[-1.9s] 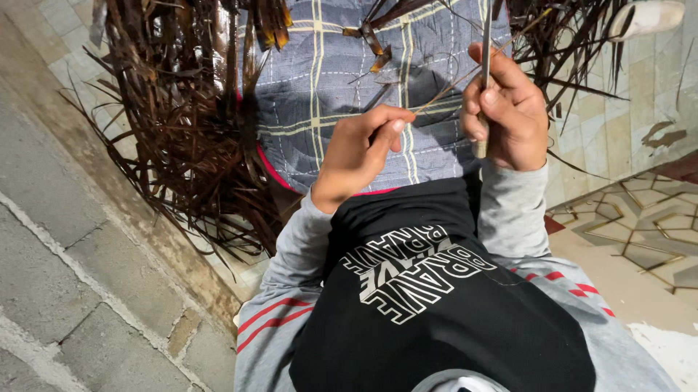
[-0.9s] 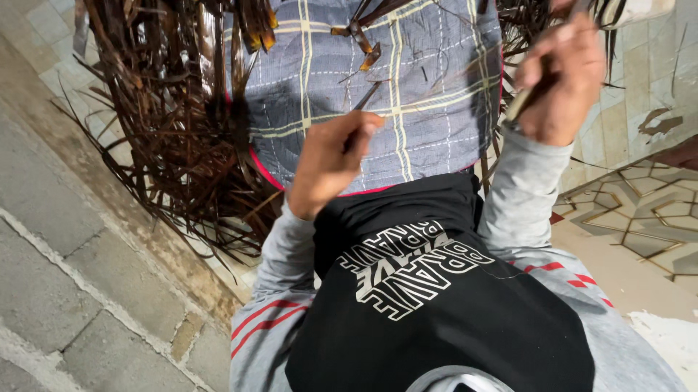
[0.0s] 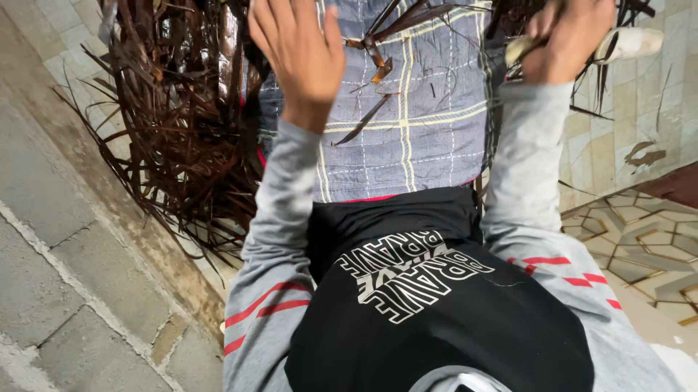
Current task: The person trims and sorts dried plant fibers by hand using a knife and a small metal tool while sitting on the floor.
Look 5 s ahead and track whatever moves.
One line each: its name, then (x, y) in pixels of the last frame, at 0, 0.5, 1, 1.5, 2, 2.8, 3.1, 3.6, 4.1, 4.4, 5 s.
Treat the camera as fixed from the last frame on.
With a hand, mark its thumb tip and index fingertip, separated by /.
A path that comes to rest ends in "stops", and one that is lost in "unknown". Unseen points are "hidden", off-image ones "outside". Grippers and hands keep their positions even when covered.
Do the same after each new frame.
small knife with pale handle: (540, 33) (511, 47) (433, 66) (426, 113) (433, 127) (438, 146) (438, 132) (485, 137) (516, 126) (512, 106) (512, 105)
long brown palm leaf with midrib: hidden hidden (309, 19) (421, 30) (559, 66) (538, 68) (557, 72) (532, 80) (533, 95) (525, 81) (502, 87)
right hand: outside (503, 29)/(510, 8) (443, 85)/(434, 53) (438, 126)/(420, 75) (443, 137)/(425, 104) (445, 158)/(431, 128) (447, 144)/(444, 109) (463, 145)/(471, 102) (540, 97)/(524, 69) (522, 97)/(529, 57) (512, 114)/(538, 55)

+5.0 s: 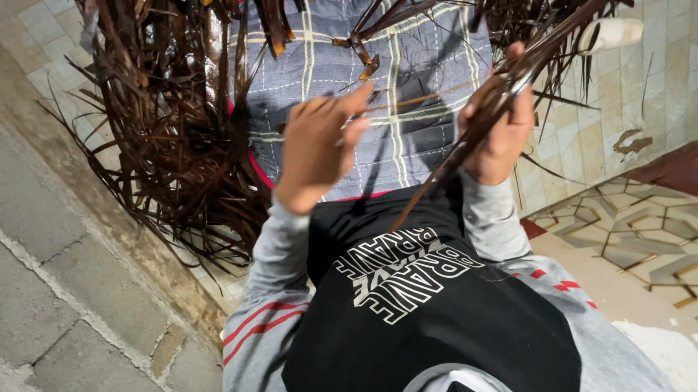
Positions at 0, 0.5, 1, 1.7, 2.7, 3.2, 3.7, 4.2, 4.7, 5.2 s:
small knife with pale handle: (496, 98) (521, 96) (544, 98) (566, 68) (526, 35) (515, 37) (555, 24) (487, 57) (422, 99) (469, 84)
long brown palm leaf with midrib: (485, 81) (472, 86) (460, 89) (449, 81) (419, 88) (417, 91) (378, 66) (446, 68) (432, 52) (460, 70)
dark brown leaf strip: hidden (450, 202) (426, 171) (418, 189) (439, 134) (433, 128) (412, 62) stops
dark brown leaf strip: hidden hidden (483, 184) (518, 188) (506, 163) (500, 153) (526, 158) hidden hidden hidden
left hand: (369, 123)/(374, 96) (372, 120)/(385, 112) (385, 116)/(399, 107) (376, 103)/(387, 101) (374, 117)/(386, 106) (385, 116)/(394, 107) (363, 93)/(369, 75) (395, 115)/(404, 92) (387, 116)/(393, 106) (401, 136)/(410, 110)
right hand: (496, 107)/(519, 48) (555, 92)/(559, 41) (575, 85)/(596, 37) (564, 74)/(600, 36) (526, 24)/outside (522, 17)/outside (545, 15)/outside (487, 72)/(471, 33) (445, 115)/(423, 85) (479, 98)/(450, 64)

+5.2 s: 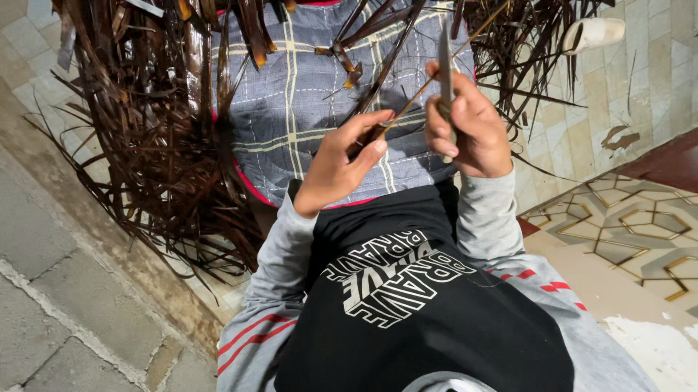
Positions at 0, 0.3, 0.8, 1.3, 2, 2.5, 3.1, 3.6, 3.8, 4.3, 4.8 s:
small knife with pale handle: (446, 87) (390, 116) (401, 114) (458, 99) (474, 73) (477, 73) (463, 74) (477, 74) (504, 66) (533, 73) (456, 91)
long brown palm leaf with midrib: (436, 74) (427, 82) (495, 84) (474, 68) (474, 70) (458, 78) (423, 96) (423, 113) (418, 117) (410, 117) (408, 100)
left hand: (382, 141)/(390, 115) (384, 128)/(381, 121) (395, 124)/(397, 122) (398, 140)/(397, 136) (372, 141)/(374, 142) (373, 136)/(374, 125) (387, 129)/(387, 106) (398, 134)/(399, 106) (379, 140)/(390, 133) (366, 136)/(372, 135) (367, 134)/(370, 122)
right hand: (456, 101)/(427, 67) (412, 138)/(395, 101) (410, 131)/(406, 97) (452, 110)/(453, 72) (469, 89)/(458, 60) (478, 85)/(460, 55) (465, 86)/(448, 56) (480, 85)/(461, 56) (507, 72)/(491, 43) (559, 58)/(547, 29) (450, 91)/(441, 62)

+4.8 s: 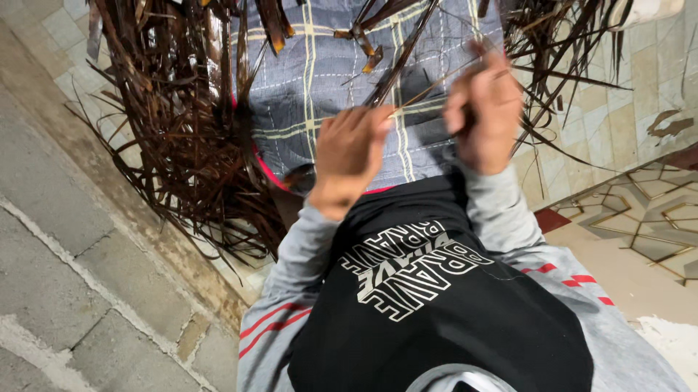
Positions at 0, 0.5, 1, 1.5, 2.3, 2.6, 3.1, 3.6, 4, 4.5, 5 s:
small knife with pale handle: (482, 76) (458, 114) (415, 111) (441, 108) (506, 59) (454, 99) (487, 78) (508, 60) (544, 53) (659, 58) (428, 116)
long brown palm leaf with midrib: (431, 87) (429, 106) (452, 79) (467, 70) (478, 73) (492, 59) (499, 69) (450, 95) (448, 102) (363, 113) (304, 105)
left hand: (386, 123)/(391, 111) (394, 132)/(392, 132) (401, 128)/(403, 123) (397, 127)/(398, 121) (381, 135)/(382, 135) (379, 135)/(383, 133) (414, 131)/(412, 101) (381, 132)/(383, 132) (381, 136)/(389, 133) (318, 113)/(318, 108) (268, 112)/(283, 118)
right hand: (476, 77)/(467, 45) (453, 110)/(450, 123) (426, 127)/(418, 101) (433, 123)/(423, 82) (501, 69)/(482, 47) (454, 100)/(443, 73) (474, 94)/(467, 63) (497, 80)/(486, 52) (540, 65)/(529, 37) (693, 57)/outside (421, 135)/(405, 88)

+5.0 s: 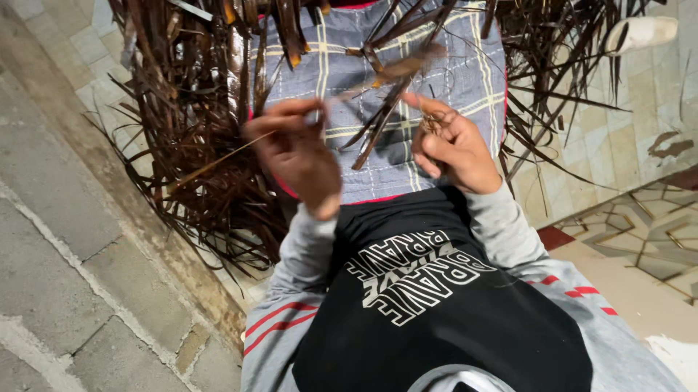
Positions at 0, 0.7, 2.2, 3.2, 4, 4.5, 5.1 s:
small knife with pale handle: (432, 122) (447, 89) (477, 75) (469, 67) (535, 68) (415, 105) (529, 57)
long brown palm leaf with midrib: (316, 109) (376, 99) (421, 124) (411, 119) (386, 114) (402, 116) (397, 128)
left hand: (282, 115)/(295, 121) (406, 100)/(412, 89) (411, 134)/(422, 124) (401, 130)/(413, 115) (377, 120)/(389, 109) (402, 115)/(410, 113) (390, 138)/(401, 129)
right hand: (425, 140)/(410, 96) (449, 91)/(438, 87) (473, 68)/(456, 77) (455, 84)/(469, 49) (548, 76)/(512, 70) (414, 128)/(420, 86) (519, 67)/(516, 34)

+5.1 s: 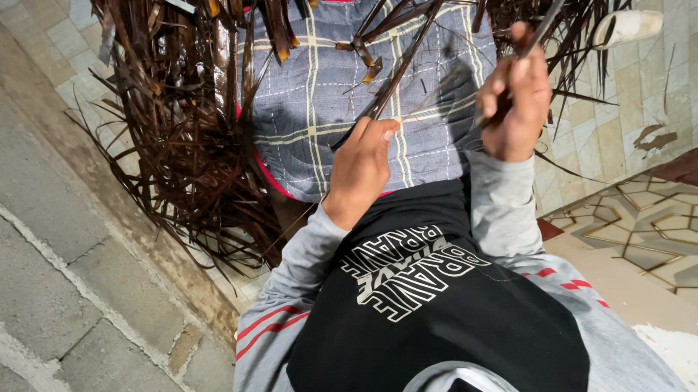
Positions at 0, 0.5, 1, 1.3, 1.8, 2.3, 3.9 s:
small knife with pale handle: (523, 54) (471, 88) (481, 83) (425, 115) (433, 109) (495, 61) (514, 12)
long brown palm leaf with midrib: (393, 125) (405, 120) (394, 113) (408, 116) (407, 110) (413, 116) hidden
left hand: (385, 135)/(396, 127) (398, 130)/(408, 121) (377, 124)/(389, 117) (395, 119)/(403, 120) (397, 116)/(402, 112) (396, 124)/(410, 123) outside
right hand: (514, 64)/(511, 31) (455, 90)/(447, 66) (465, 89)/(468, 60) (428, 117)/(420, 86) (426, 127)/(427, 82) (479, 83)/(468, 48) outside

